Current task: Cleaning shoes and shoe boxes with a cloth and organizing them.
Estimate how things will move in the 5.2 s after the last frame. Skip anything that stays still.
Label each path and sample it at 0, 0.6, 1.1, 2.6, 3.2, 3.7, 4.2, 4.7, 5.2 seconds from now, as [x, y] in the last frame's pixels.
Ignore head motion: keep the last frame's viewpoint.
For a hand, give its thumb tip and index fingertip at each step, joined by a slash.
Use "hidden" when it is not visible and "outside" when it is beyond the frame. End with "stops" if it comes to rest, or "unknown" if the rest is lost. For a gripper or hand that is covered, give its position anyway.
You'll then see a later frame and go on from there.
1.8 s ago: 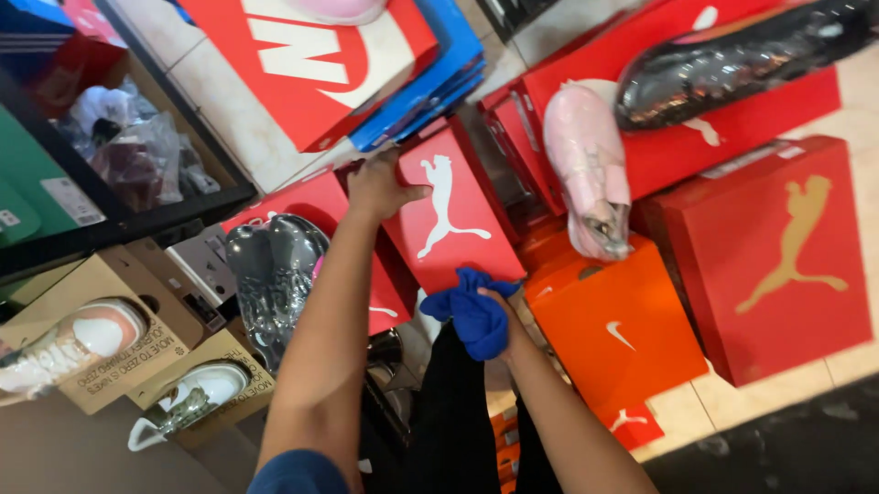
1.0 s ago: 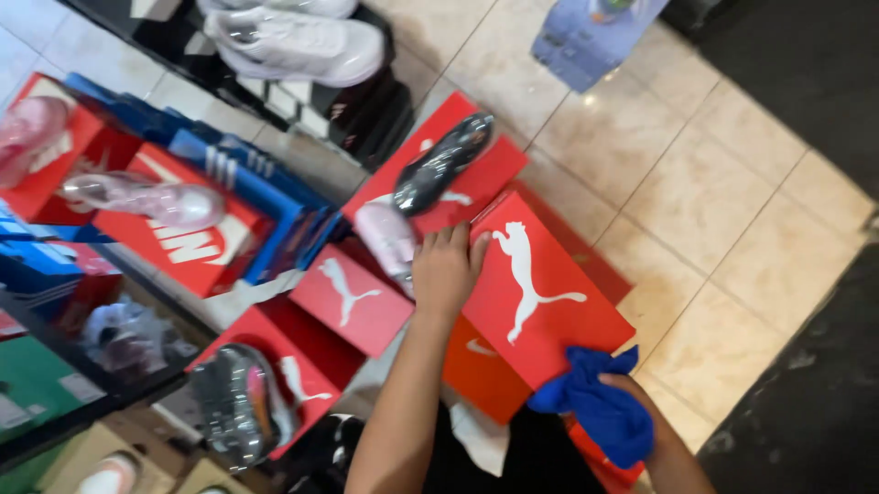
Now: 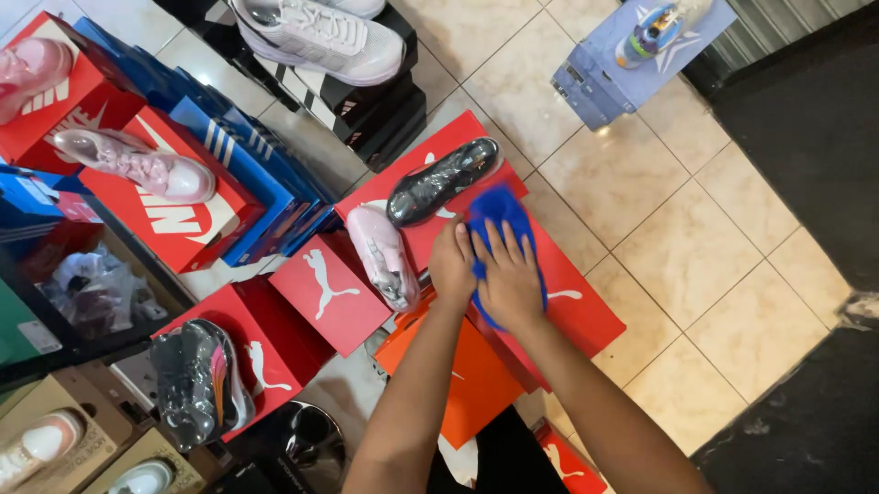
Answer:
blue cleaning cloth: [503, 240] [537, 293] [536, 243] [515, 293] [527, 300] [538, 325] [532, 382] [539, 392] [548, 346]
red Puma shoe box with white logo: [543, 295] [540, 287] [535, 295] [535, 299] [533, 300] [519, 299] [520, 289] [523, 297] [532, 291]
left hand: [461, 226]/[461, 216] [468, 227]/[464, 238] [498, 230]/[468, 245] [484, 229]/[467, 241] [486, 229]/[467, 241] [495, 237]/[495, 205] [493, 233]/[493, 205] [495, 237]/[495, 210] [563, 417]/[572, 342]
right hand: [481, 278]/[473, 233] [499, 321]/[514, 275] [506, 221]/[519, 225] [495, 334]/[485, 289] [483, 329]/[500, 287] [487, 323]/[528, 299] [543, 352]/[545, 354] [548, 362]/[538, 378] [562, 362]/[534, 338]

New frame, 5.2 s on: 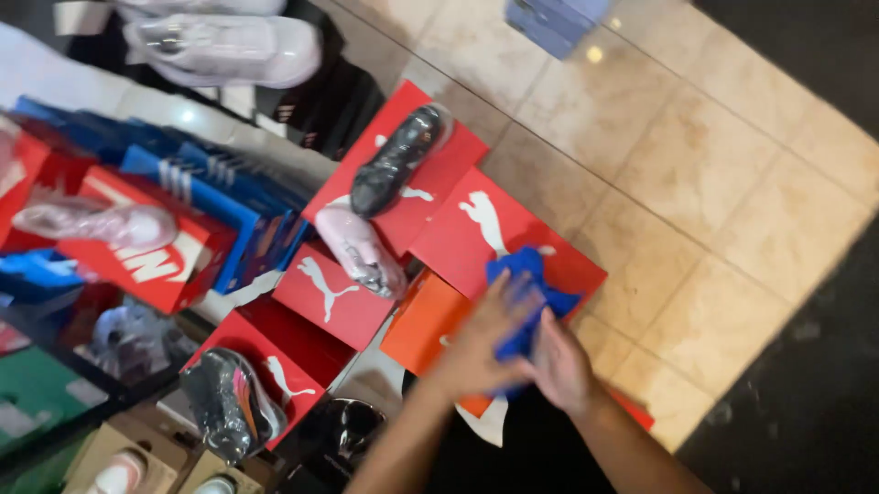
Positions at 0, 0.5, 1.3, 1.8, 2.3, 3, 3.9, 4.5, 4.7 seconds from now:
blue cleaning cloth: [525, 305] [471, 306] [413, 251] [425, 216] [467, 344] [606, 179] [644, 196] [562, 140] [659, 221]
red Puma shoe box with white logo: [505, 251] [500, 257] [501, 257] [501, 260] [496, 266] [543, 222] stops
left hand: [540, 374]/[539, 297] [431, 277]/[426, 258] [409, 205]/[416, 206] [430, 177]/[436, 193] [456, 317]/[458, 294] [644, 236]/[651, 189] [650, 252]/[659, 232] [599, 195]/[598, 172] [640, 268]/[661, 255]
right hand: [548, 316]/[518, 298] [513, 241]/[532, 206] [509, 243]/[530, 218] [511, 245]/[530, 220] [512, 248]/[526, 220] [628, 285]/[634, 247] [618, 310]/[626, 273] stops

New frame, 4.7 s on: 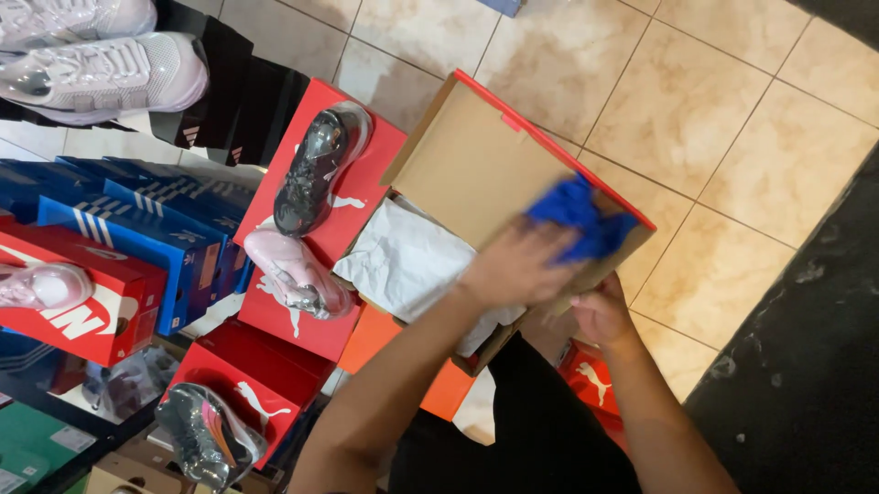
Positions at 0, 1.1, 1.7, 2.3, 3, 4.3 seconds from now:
blue cleaning cloth: [582, 222] [273, 475] [334, 312] [570, 436] [562, 418] [559, 418]
red Puma shoe box with white logo: [483, 226] [448, 283] [443, 274] [647, 403] [617, 389] [619, 405]
left hand: [566, 277]/[588, 261] [247, 424]/[296, 429] [376, 287]/[358, 261] [599, 414]/[575, 389] [579, 395]/[565, 396] [563, 415]/[561, 394]
right hand: [577, 308]/[581, 262] [556, 332]/[558, 296] [496, 307]/[531, 284] [713, 425]/[720, 413] [656, 400]/[666, 400] [584, 436]/[572, 400]

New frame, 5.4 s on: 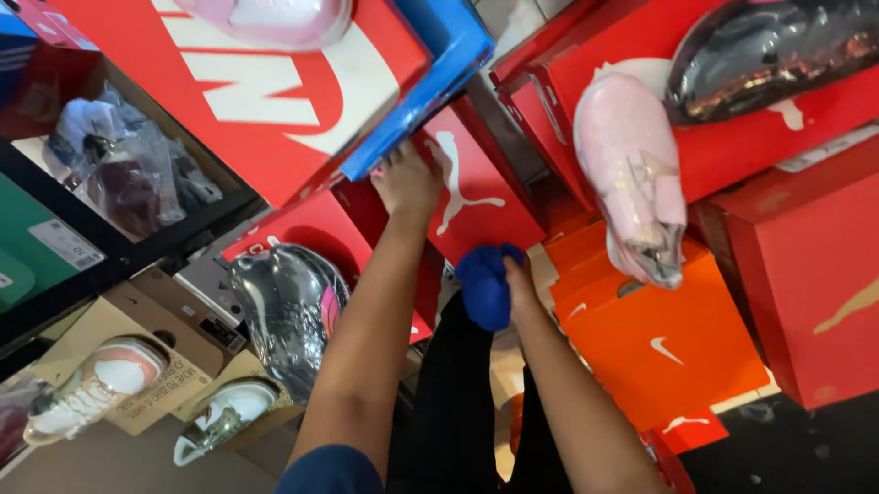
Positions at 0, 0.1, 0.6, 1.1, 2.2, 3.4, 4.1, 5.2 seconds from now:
blue cleaning cloth: [488, 285] [495, 279] [494, 288] [485, 338] outside outside outside hidden
red Puma shoe box with white logo: [467, 192] [468, 190] [466, 195] [468, 241] [837, 390] outside outside outside
left hand: [437, 163]/[405, 144] [437, 169]/[406, 156] [429, 182]/[409, 156] [435, 229]/[400, 181] [782, 481]/[734, 416] [862, 320]/[807, 299] outside/[823, 283] outside/[838, 294]
right hand: [504, 249]/[522, 245] [512, 249]/[522, 245] [521, 254]/[507, 255] [511, 299]/[500, 301] outside outside outside unknown

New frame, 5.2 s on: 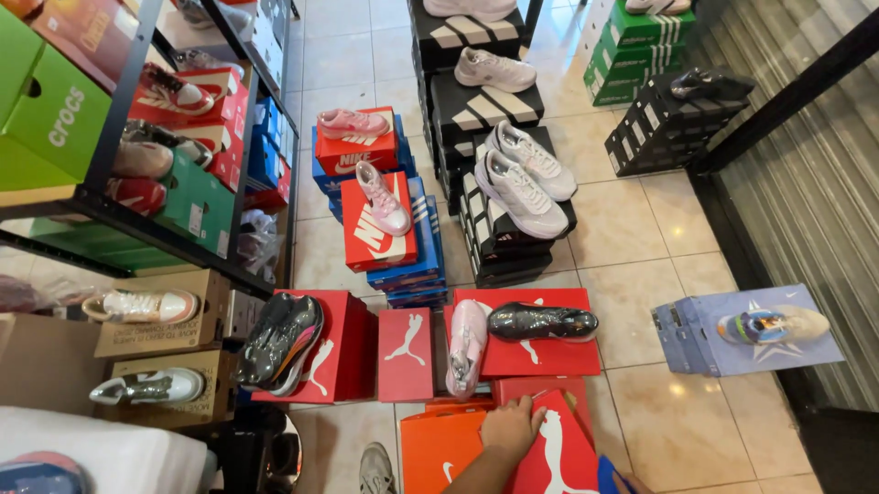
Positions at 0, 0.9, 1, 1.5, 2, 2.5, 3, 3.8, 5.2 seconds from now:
blue cleaning cloth: hidden [560, 440] [569, 454] [559, 445] [600, 476] outside [566, 406] [565, 462] hidden
red Puma shoe box with white logo: [556, 450] outside outside outside [563, 487] [557, 472] [553, 481] outside [556, 493]

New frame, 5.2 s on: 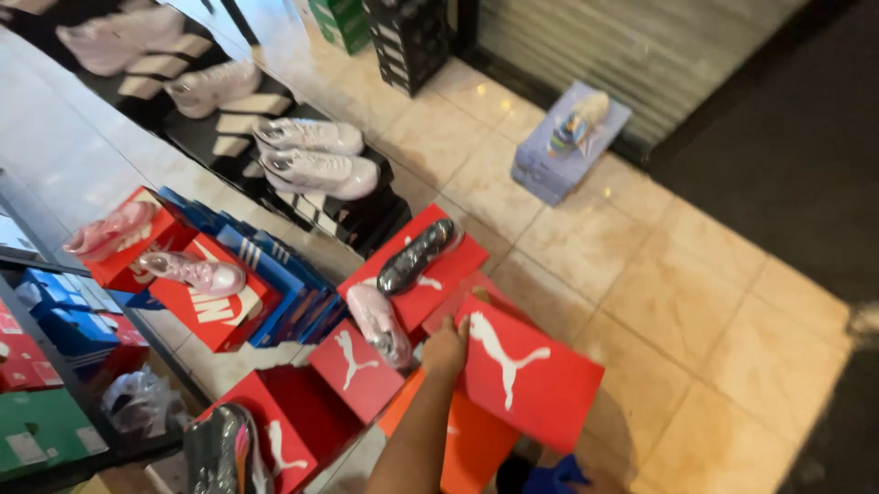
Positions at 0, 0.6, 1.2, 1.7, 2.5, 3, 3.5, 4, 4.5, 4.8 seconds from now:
blue cleaning cloth: hidden [485, 420] [474, 318] [449, 372] [528, 389] [563, 314] [597, 305] [539, 288] [553, 294] [522, 302]
red Puma shoe box with white logo: [523, 368] [521, 378] [521, 374] [524, 371] [523, 358] [520, 351] [519, 337] [529, 327] stops
left hand: [465, 320]/[451, 328] [486, 400]/[479, 371] [456, 312]/[452, 315] [476, 365]/[471, 361] [521, 398]/[510, 378] [542, 316]/[510, 297] [625, 315]/[607, 283] [572, 290]/[542, 276] [581, 307]/[564, 279] [556, 297]/[526, 283]

